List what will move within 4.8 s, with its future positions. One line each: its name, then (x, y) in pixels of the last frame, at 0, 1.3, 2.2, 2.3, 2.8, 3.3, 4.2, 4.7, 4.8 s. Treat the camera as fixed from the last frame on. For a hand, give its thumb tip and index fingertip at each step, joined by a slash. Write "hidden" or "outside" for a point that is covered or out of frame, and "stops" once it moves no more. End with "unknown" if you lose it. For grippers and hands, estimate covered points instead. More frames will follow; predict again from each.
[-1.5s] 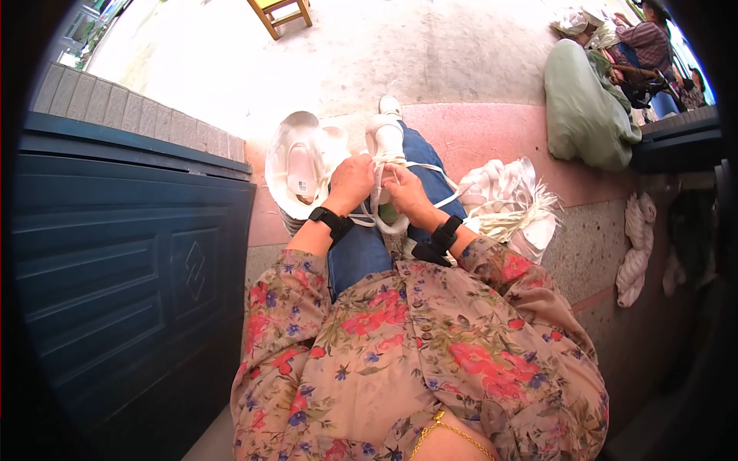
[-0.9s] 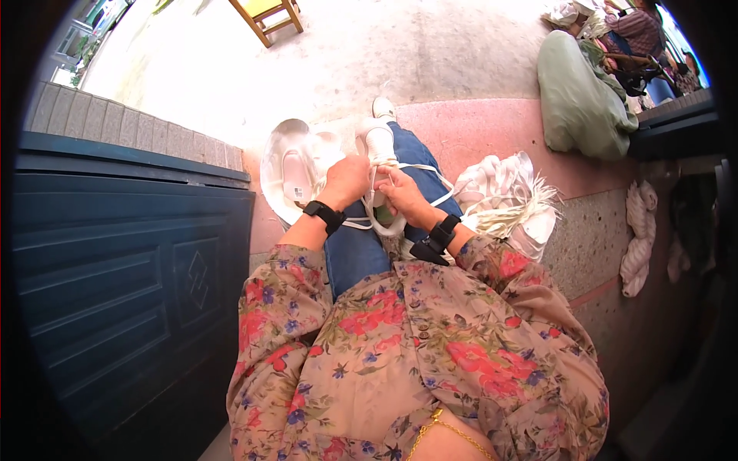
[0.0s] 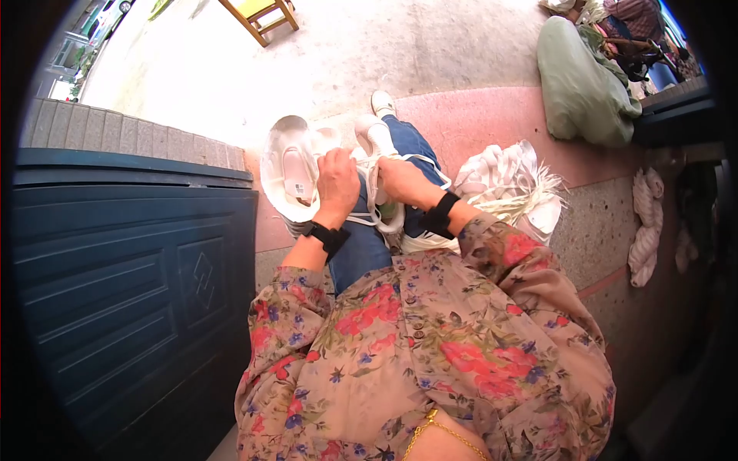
flat white shoelace: (394, 158) (512, 159) (513, 171) (509, 165) (506, 165) (443, 162) (482, 121) (506, 133) (488, 153)
left hand: (356, 161)/(354, 148) (367, 162)/(360, 162) (385, 139)/(370, 147) (378, 141)/(368, 146) (377, 159)/(372, 155) (370, 143)/(370, 141) (386, 154)/(386, 152) (348, 148)/(348, 152) (351, 163)/(353, 167)

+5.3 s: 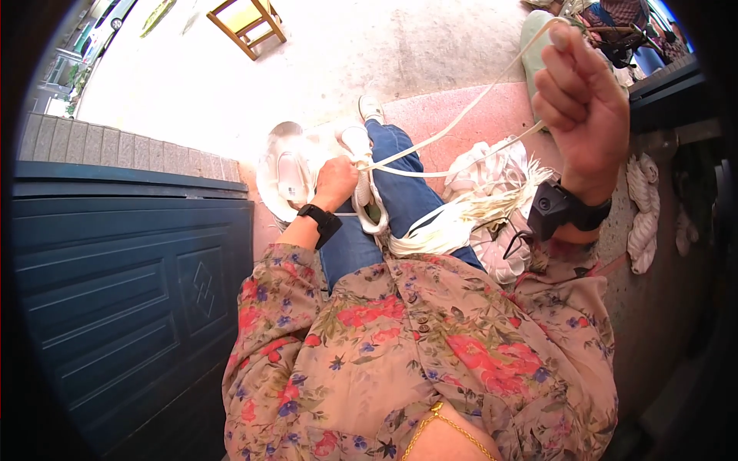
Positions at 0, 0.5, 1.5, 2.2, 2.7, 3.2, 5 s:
flat white shoelace: (444, 173) (461, 160) (380, 162) (363, 168) (361, 164) stops
left hand: (352, 163)/(348, 167) (349, 158)/(343, 164) (145, 170)/(144, 184) (347, 191)/(347, 189) (343, 181)/(344, 185) (349, 176)/(346, 181) (355, 198)/(368, 206)
right hand: (580, 41)/(566, 47) (674, 84)/(674, 101) (618, 87)/(616, 99) (389, 170)/(391, 172) (383, 163)/(387, 169) (381, 169)/(382, 172) (385, 173)/(384, 170)

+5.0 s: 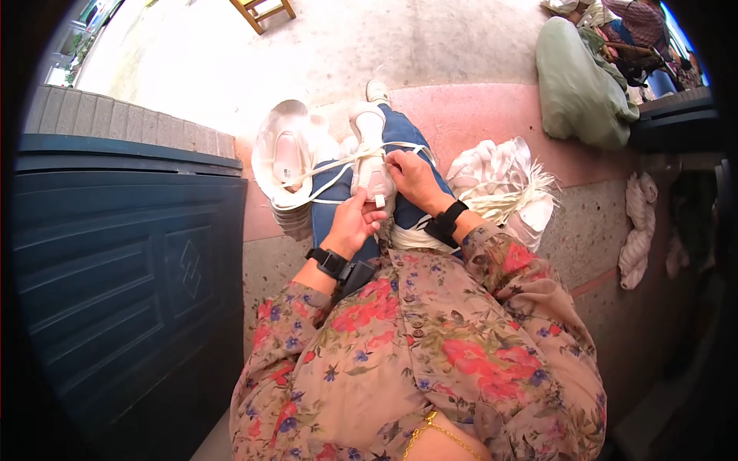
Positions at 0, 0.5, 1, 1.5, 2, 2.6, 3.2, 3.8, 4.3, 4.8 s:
flat white shoelace: (369, 152) (377, 154) (388, 148) (378, 163) (520, 141) (369, 155) (358, 159) (351, 158) (392, 165) (377, 162)
left hand: (361, 188)/(373, 196) (374, 153)/(367, 153) (381, 148)/(376, 146) (405, 163)/(402, 160) (396, 147)/(395, 146) (354, 170)/(350, 162) (353, 168)/(347, 171) (352, 165)/(355, 164) (382, 172)/(389, 158) (361, 173)/(358, 172)

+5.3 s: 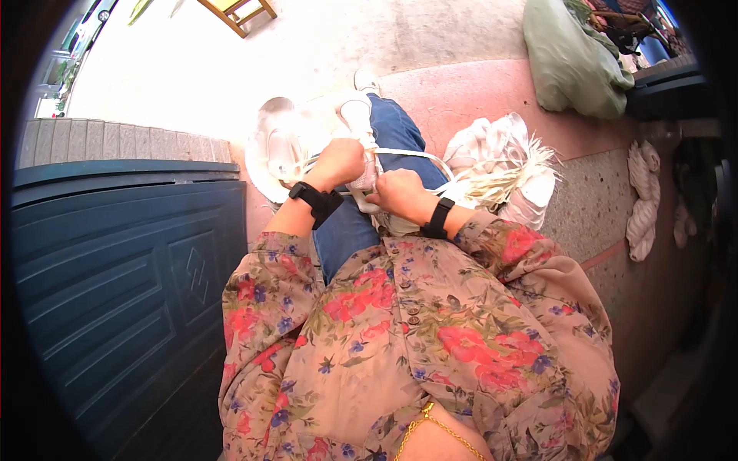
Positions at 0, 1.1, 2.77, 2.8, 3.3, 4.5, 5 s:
left hand: (355, 156)/(352, 159) (362, 156)/(361, 155) (377, 171)/(375, 164) (376, 172)/(374, 165) (375, 160)/(371, 153) (363, 168)/(370, 161) (362, 169)/(369, 165)
right hand: (371, 201)/(387, 194) (378, 211)/(379, 210) (392, 165)/(397, 165) (392, 166)/(396, 164) (396, 154)/(391, 158) (387, 165)/(382, 169) (387, 159)/(388, 162)

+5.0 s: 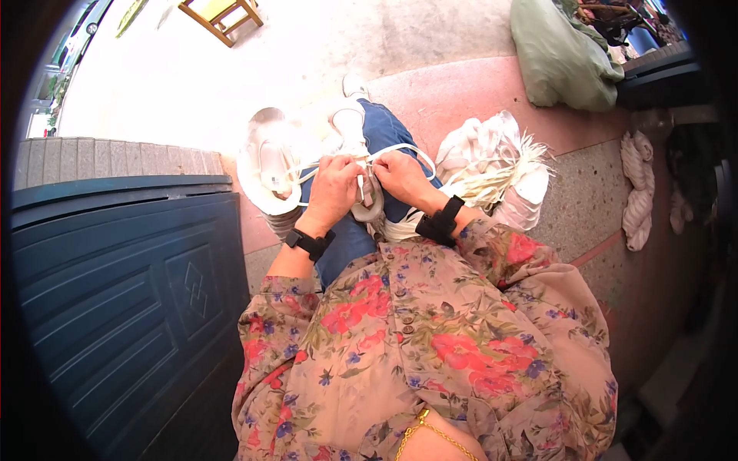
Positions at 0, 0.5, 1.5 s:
flat white shoelace: (381, 152) (376, 152) (355, 161)

